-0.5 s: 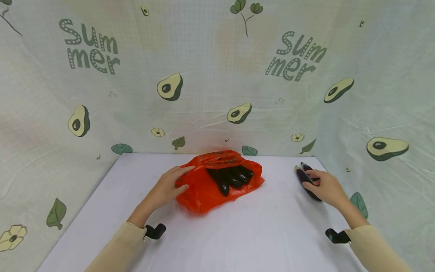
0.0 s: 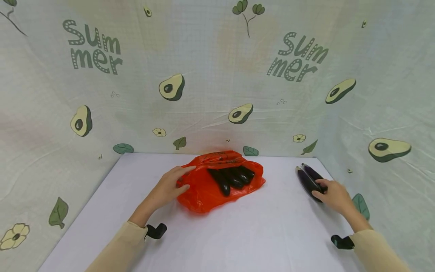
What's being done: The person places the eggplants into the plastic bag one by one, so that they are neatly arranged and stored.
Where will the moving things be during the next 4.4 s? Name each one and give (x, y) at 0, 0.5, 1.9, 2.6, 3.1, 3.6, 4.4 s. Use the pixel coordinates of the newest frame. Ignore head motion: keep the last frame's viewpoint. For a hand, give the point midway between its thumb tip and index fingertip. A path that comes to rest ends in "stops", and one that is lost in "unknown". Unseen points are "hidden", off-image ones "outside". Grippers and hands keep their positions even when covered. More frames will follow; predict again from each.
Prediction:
dark purple eggplant: (309, 184) (306, 185) (297, 178) (270, 182) (250, 188) (232, 186) (217, 182)
right hand: (319, 190) (317, 192) (306, 187) (281, 192) (260, 197) (240, 195) (222, 191)

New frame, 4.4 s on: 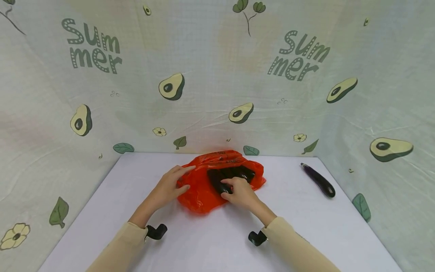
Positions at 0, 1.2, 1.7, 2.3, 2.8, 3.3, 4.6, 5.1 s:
dark purple eggplant: (320, 181) (320, 181) (320, 181) (320, 181) (320, 181) (321, 180) (315, 179) (310, 175)
right hand: (222, 191) (215, 190) (220, 189) (281, 181) (325, 181) (334, 187) (328, 187) (321, 184)

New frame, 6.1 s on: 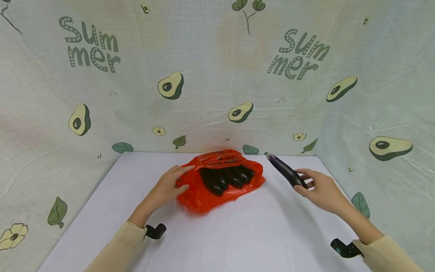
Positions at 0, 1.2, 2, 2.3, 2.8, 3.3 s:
dark purple eggplant: (287, 173) (245, 184) (220, 184) (213, 183) (207, 182) (202, 185)
right hand: (297, 182) (255, 193) (229, 192) (221, 191) (210, 190) (204, 191)

